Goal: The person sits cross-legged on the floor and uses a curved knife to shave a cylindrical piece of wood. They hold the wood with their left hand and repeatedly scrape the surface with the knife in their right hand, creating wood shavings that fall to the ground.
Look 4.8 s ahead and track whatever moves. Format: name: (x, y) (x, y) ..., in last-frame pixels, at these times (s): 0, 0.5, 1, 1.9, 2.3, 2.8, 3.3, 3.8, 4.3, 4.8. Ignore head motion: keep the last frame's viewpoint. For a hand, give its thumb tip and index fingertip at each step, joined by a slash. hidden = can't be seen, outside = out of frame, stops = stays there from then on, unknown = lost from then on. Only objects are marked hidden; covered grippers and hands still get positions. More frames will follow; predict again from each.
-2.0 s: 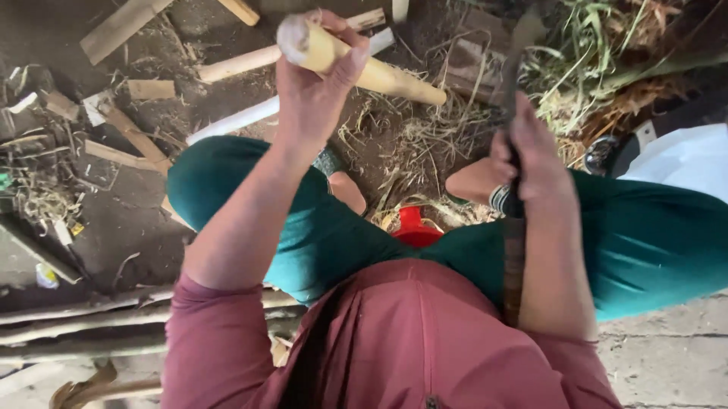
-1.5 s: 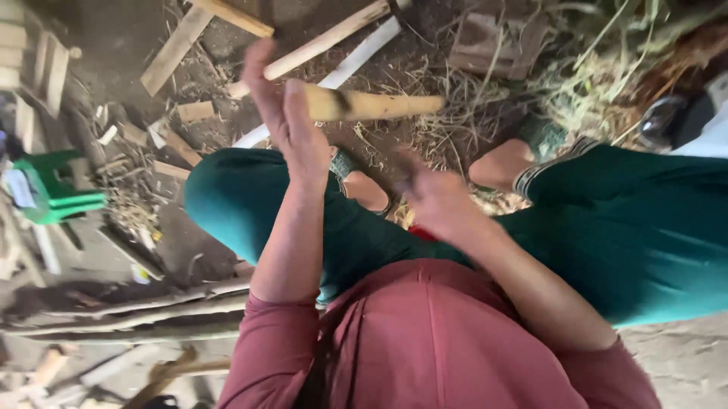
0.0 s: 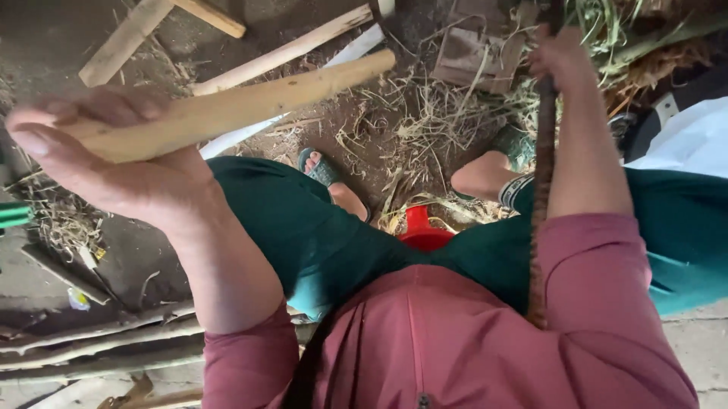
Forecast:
peeled wooden stick: (239, 110) (230, 85) (304, 134) (345, 133) (360, 129) (350, 133) (338, 130) (332, 133) (340, 123) (346, 131)
curved knife with long handle: (546, 114) (440, 174) (446, 182) (405, 190) (396, 195) (400, 189) (399, 188) (398, 182) (371, 231) (367, 224)
flat wooden block: (478, 55) (378, 137) (387, 150) stops
left hand: (36, 143)/(74, 113) (42, 105)/(81, 93) (214, 131)/(223, 129) (268, 185)/(229, 127) (287, 167)/(241, 141) (270, 183)/(238, 128) (251, 177)/(221, 128) (264, 174)/(209, 130) (278, 163)/(211, 149) (282, 162)/(225, 148)
right hand: (538, 28)/(537, 51) (414, 140)/(415, 141) (428, 164)/(422, 149) (399, 202)/(393, 173) (389, 211)/(381, 188) (398, 197)/(392, 174) (402, 201)/(391, 178) (398, 187)/(392, 179) (381, 243)/(372, 228) (390, 242)/(366, 204)

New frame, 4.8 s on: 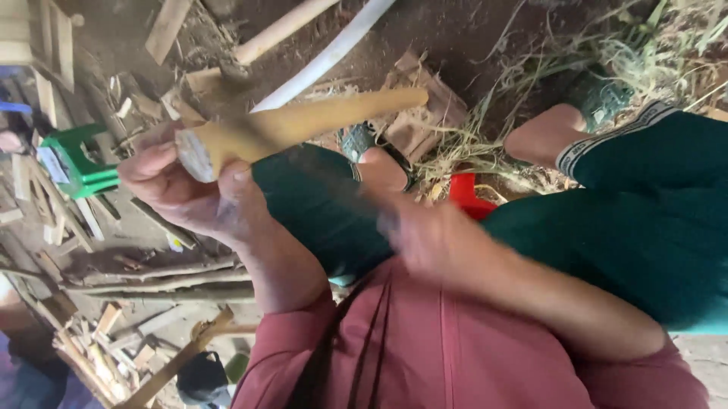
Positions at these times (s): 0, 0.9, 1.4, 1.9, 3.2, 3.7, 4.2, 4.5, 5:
peeled wooden stick: (309, 118) (294, 120) (296, 121) (298, 128) (300, 128) (305, 134) (312, 140) stops
curved knife with long handle: (370, 207) (438, 150) (436, 150) (399, 176) (377, 217) (361, 220) (410, 177) (379, 213) (431, 164)
left hand: (235, 161)/(170, 152) (259, 142)/(166, 121) (235, 152)/(151, 128) (239, 155)/(156, 127) (252, 159)/(170, 140) (246, 174)/(178, 141) (255, 179)/(186, 141) (253, 176)/(193, 150) (243, 174)/(187, 149)
right hand: (397, 225)/(367, 186) (424, 154)/(424, 136) (432, 162)/(423, 134) (404, 190)/(383, 147) (381, 223)/(371, 181) (393, 237)/(364, 213) (407, 190)/(396, 155) (389, 226)/(370, 197) (425, 186)/(420, 166)

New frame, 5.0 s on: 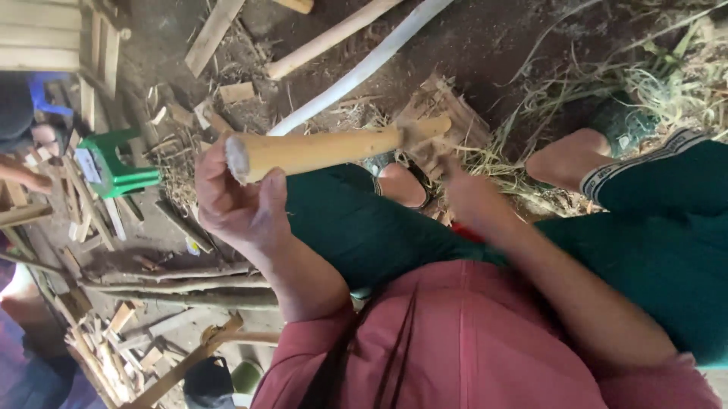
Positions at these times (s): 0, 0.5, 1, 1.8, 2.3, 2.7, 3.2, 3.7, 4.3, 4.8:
peeled wooden stick: (341, 147) (344, 146) (341, 138) (355, 140) (354, 144) (354, 132) (347, 135) (335, 121) (359, 211) (416, 139)
curved knife with long handle: (453, 176) (394, 231) (510, 143) (406, 216) (419, 183) (397, 218) (383, 220) (464, 152) (447, 179) (449, 236)
left hand: (279, 172)/(230, 145) (274, 182)/(232, 145) (277, 173)/(224, 133) (298, 184)/(244, 151) (294, 183)/(239, 144) (276, 184)/(230, 142) (291, 181)/(242, 153) (300, 177)/(349, 144) (369, 191)/(380, 178) (366, 209)/(389, 174)
right hand: (446, 197)/(442, 177) (406, 246)/(395, 212) (490, 142)/(487, 138) (422, 222)/(399, 196) (443, 203)/(416, 164) (411, 226)/(391, 188) (409, 229)/(387, 194) (446, 157)/(453, 121) (425, 182)/(412, 148) (449, 216)/(433, 228)

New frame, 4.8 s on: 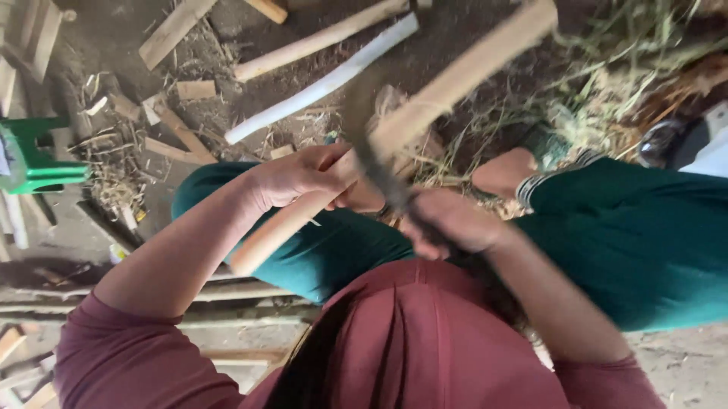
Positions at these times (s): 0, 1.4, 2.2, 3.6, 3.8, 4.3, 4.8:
peeled wooden stick: (392, 136) (343, 146) (358, 110) (295, 111) (315, 113) (281, 97) (308, 85)
curved knife with long handle: (421, 222) (498, 172) (431, 183) (505, 151) (412, 173) (544, 130) (440, 162)
left hand: (344, 196)/(365, 168) (304, 196)/(321, 149) (322, 128)/(368, 108) (292, 115)/(325, 94) (321, 104)/(334, 93) (315, 64)/(312, 69) (334, 87)/(346, 67)
right hand: (421, 203)/(406, 215) (474, 148)/(472, 133) (415, 154)/(413, 113) (499, 122)/(528, 63) (396, 139)/(430, 69) (548, 64)/(534, 85) (424, 124)/(420, 89)

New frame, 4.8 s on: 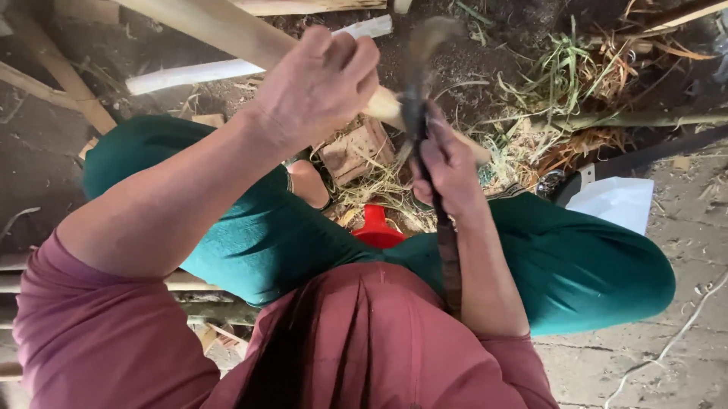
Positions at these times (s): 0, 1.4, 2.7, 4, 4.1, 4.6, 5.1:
peeled wooden stick: (313, 66) (356, 83) (340, 101) (336, 112) (323, 109) (381, 123) (363, 132)
curved knife with long handle: (432, 182) (427, 190) (411, 185) (463, 187) (494, 184) (381, 215) (462, 189)
left hand: (340, 76)/(365, 61) (354, 37)/(357, 56) (329, 127)/(316, 107) (302, 138)/(316, 118) (297, 139)/(309, 118) (355, 108)/(354, 137) (349, 115)/(350, 144)
right hand: (428, 142)/(423, 104) (418, 165)/(429, 105) (407, 160)/(391, 156) (464, 152)/(433, 153) (498, 146)/(484, 155) (370, 189)/(356, 189) (461, 180)/(441, 188)

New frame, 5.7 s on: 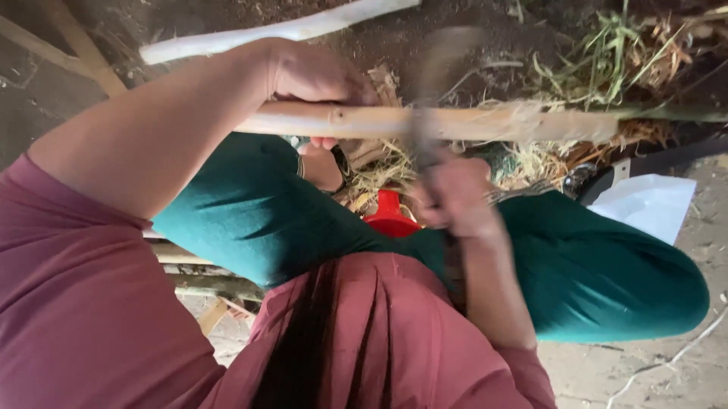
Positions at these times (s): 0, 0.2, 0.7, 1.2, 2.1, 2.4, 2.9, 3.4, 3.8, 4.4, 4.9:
peeled wooden stick: (384, 122) (385, 122) (378, 117) (364, 98) (356, 96) (311, 84) (334, 81) (334, 74) (353, 88) (330, 89) (346, 96)
curved knife with long handle: (435, 187) (416, 194) (494, 178) (428, 194) (430, 194) (536, 190) (429, 180) (427, 196) (450, 187) (514, 189) (402, 193)
left hand: (365, 104)/(368, 133) (367, 104)/(369, 131) (362, 100)/(361, 127) (371, 133)/(378, 107) (360, 127)/(356, 110) (321, 113)/(328, 98) (341, 111)/(359, 81) (340, 108)/(352, 75) (352, 118)/(355, 96) (334, 114)/(336, 100) (345, 128)/(338, 109)
right hand: (428, 170)/(412, 151) (409, 175)/(390, 173) (493, 157)/(474, 155) (433, 169)/(434, 139) (435, 166)/(425, 149) (553, 151)/(547, 121) (429, 144)/(407, 126) (420, 168)/(409, 152) (443, 153)/(431, 163) (525, 142)/(521, 128) (403, 171)/(389, 133)

